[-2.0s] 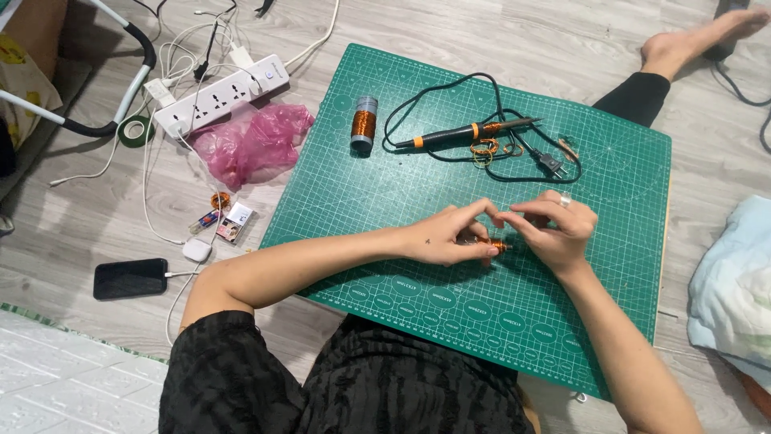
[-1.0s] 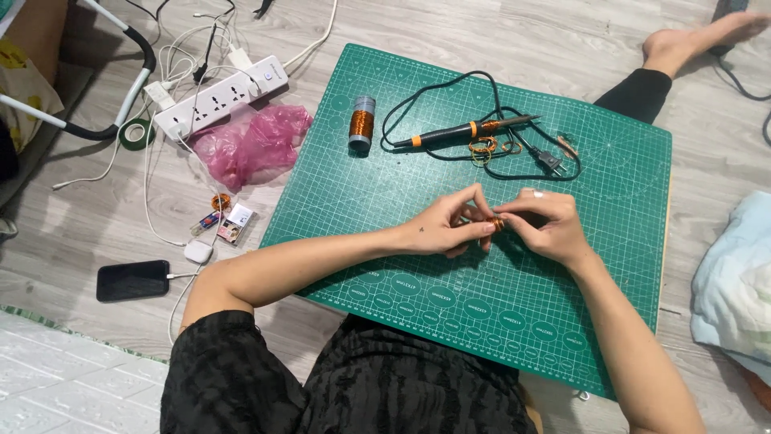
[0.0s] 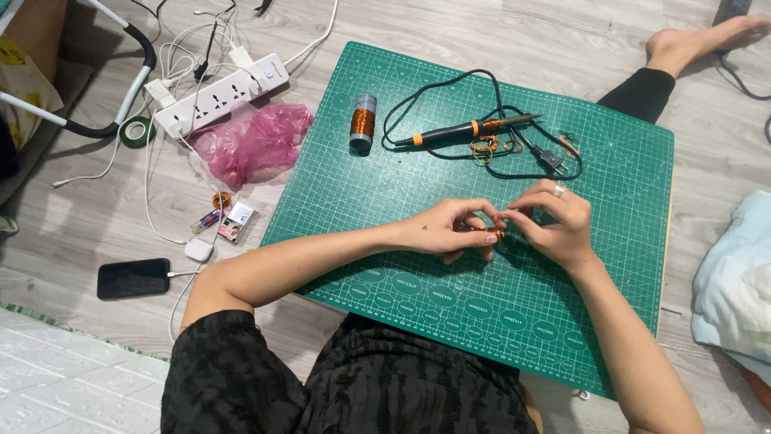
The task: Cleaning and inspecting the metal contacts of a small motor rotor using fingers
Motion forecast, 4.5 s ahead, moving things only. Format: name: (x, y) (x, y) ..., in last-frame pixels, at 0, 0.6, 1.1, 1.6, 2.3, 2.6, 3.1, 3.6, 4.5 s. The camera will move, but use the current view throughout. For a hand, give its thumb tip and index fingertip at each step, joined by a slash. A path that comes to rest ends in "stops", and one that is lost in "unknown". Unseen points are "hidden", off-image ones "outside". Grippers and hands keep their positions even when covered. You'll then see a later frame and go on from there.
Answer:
small copper-wound motor rotor: (487, 233) (484, 231) (479, 220) (471, 201) (481, 253) (477, 215) (473, 211) (479, 224) (481, 271)
left hand: (492, 235)/(498, 227) (488, 231)/(497, 222) (478, 217)/(490, 207) (470, 193)/(482, 182) (489, 258)/(501, 246) (482, 218)/(494, 203) (476, 212)/(487, 198) (482, 223)/(493, 213) (491, 282)/(501, 266)
right hand: (505, 207)/(512, 207) (537, 207)/(519, 211) (533, 203)/(519, 196) (533, 196)/(525, 185) (547, 172)/(539, 165) (545, 174)/(543, 168) (538, 178)/(539, 175) (534, 189)/(538, 183) (533, 180)/(533, 172)

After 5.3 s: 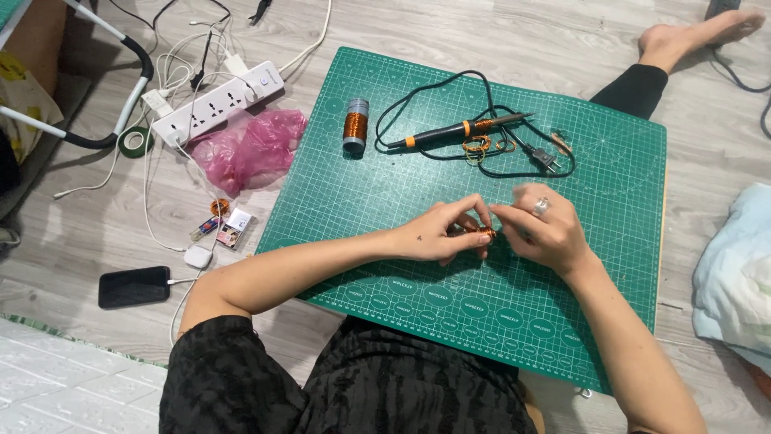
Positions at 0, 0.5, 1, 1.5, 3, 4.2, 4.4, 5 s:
small copper-wound motor rotor: (476, 233) (469, 217) (464, 207) (464, 195) (470, 213) (446, 186) (446, 188) (454, 195)
left hand: (483, 236)/(488, 226) (482, 218)/(482, 205) (472, 200)/(485, 188) (469, 192)/(484, 174) (477, 213)/(494, 203) (470, 186)/(472, 178) (475, 199)/(473, 180) (480, 221)/(486, 190)
right hand: (502, 209)/(492, 208) (491, 213)/(483, 215) (489, 209)/(481, 203) (493, 209)/(476, 204) (505, 190)/(486, 184) (503, 205)/(495, 198) (498, 203)/(500, 191) (494, 199)/(493, 202)

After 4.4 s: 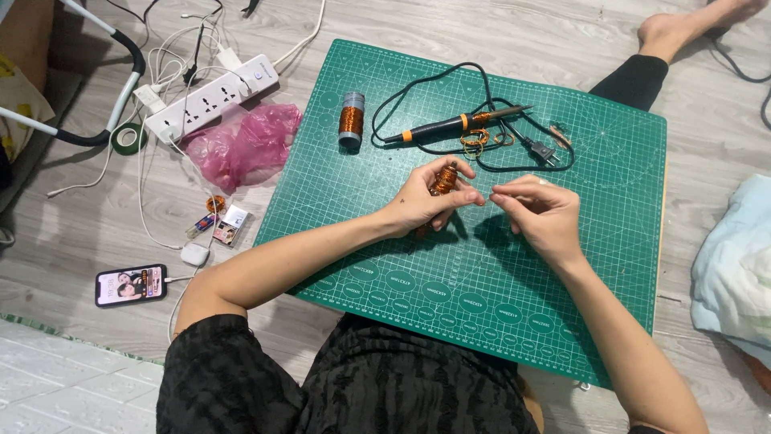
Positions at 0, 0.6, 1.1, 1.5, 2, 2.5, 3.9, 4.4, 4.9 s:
left hand: (473, 193)/(470, 173) (478, 215)/(484, 184) (474, 210)/(483, 178) (477, 214)/(483, 178) (474, 206)/(474, 176) (473, 205)/(473, 177) (469, 198)/(461, 176) stops
right hand: (496, 197)/(497, 185) (491, 192)/(490, 196) (474, 218)/(478, 198) (479, 204)/(481, 195) (493, 191)/(488, 195) (512, 186)/(504, 189) (527, 174)/(529, 162) (523, 171)/(515, 168) (520, 172)/(547, 207)

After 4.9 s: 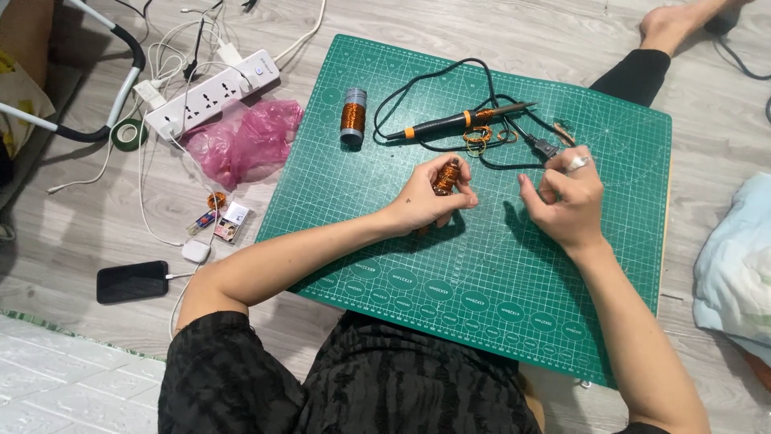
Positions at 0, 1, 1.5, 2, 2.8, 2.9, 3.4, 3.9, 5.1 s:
small copper-wound motor rotor: (447, 178) (450, 180) (445, 197) (441, 206) (450, 195) (451, 196) (461, 200) (461, 199) (469, 224)
left hand: (471, 200)/(467, 176) (475, 204)/(468, 179) (475, 211)/(466, 195) (440, 201)/(461, 207) (450, 197)/(457, 183) (453, 198)/(458, 182) (463, 202)/(472, 183) (461, 197)/(471, 181) (476, 224)/(483, 212)
right hand: (524, 169)/(551, 205) (518, 171)/(532, 188) (472, 213)/(466, 205) (499, 210)/(475, 205) (511, 205)/(492, 203) (515, 206)/(494, 203) (496, 214)/(481, 208) (500, 213)/(472, 208) (499, 203)/(490, 194)

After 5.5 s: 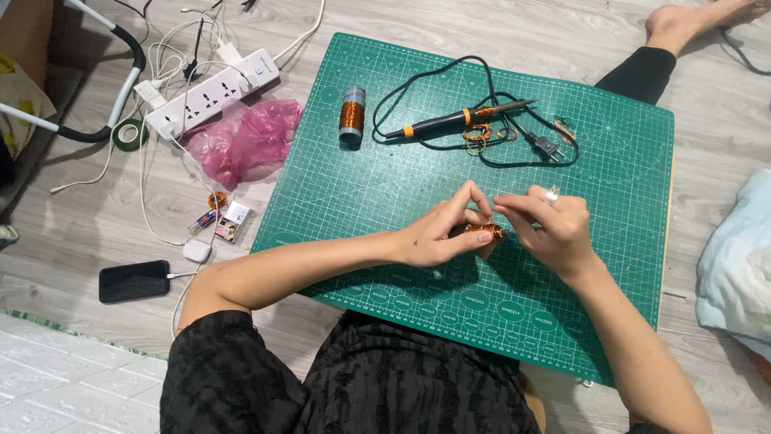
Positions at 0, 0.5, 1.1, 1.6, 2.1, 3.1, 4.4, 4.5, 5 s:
small copper-wound motor rotor: (482, 233) (476, 230) (462, 191) (472, 207) (483, 232) (479, 215) (469, 197) (471, 197) (485, 223)
left hand: (489, 236)/(491, 217) (485, 234)/(483, 224) (463, 184)/(462, 180) (467, 197)/(476, 194) (486, 230)/(490, 212) (479, 207)/(481, 203) (464, 186)/(463, 186) (465, 186)/(463, 185) (482, 215)/(484, 195)
right hand: (501, 200)/(498, 201) (494, 208)/(507, 211) (491, 209)/(474, 207) (498, 206)/(484, 206) (494, 205)/(498, 208) (500, 202)/(493, 196) (497, 209)/(487, 210) (498, 208)/(489, 209) (495, 207)/(496, 210)

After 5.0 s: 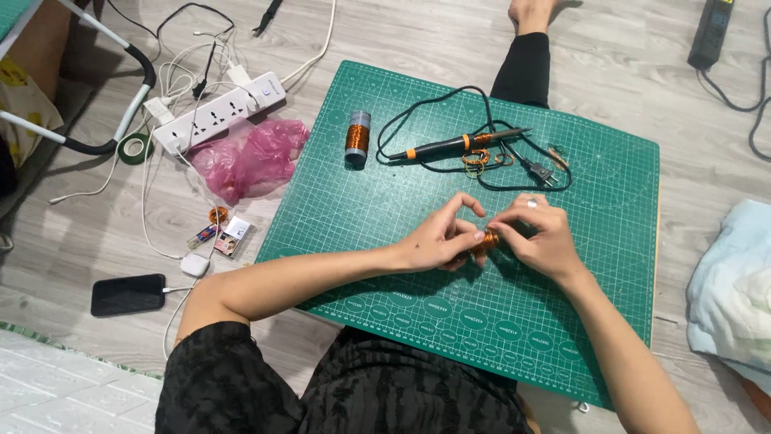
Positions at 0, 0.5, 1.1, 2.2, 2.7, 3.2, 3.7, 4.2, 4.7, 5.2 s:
small copper-wound motor rotor: (482, 240) (481, 256) (468, 239) (472, 229) (477, 242) (472, 253) (472, 246) stops
left hand: (479, 232)/(481, 213) (483, 257)/(487, 242) (478, 238)/(477, 233) (479, 232)/(473, 222) (484, 250)/(479, 234) (483, 263)/(482, 238) (480, 254)/(481, 237) stops
right hand: (492, 225)/(492, 228) (489, 243)/(510, 243) (490, 229)/(506, 241) (484, 228)/(480, 220) (480, 227)/(477, 225) (489, 226)/(494, 228) (481, 235)/(488, 231) (484, 233)/(490, 232) (484, 230)/(496, 227) (490, 230)/(500, 231)

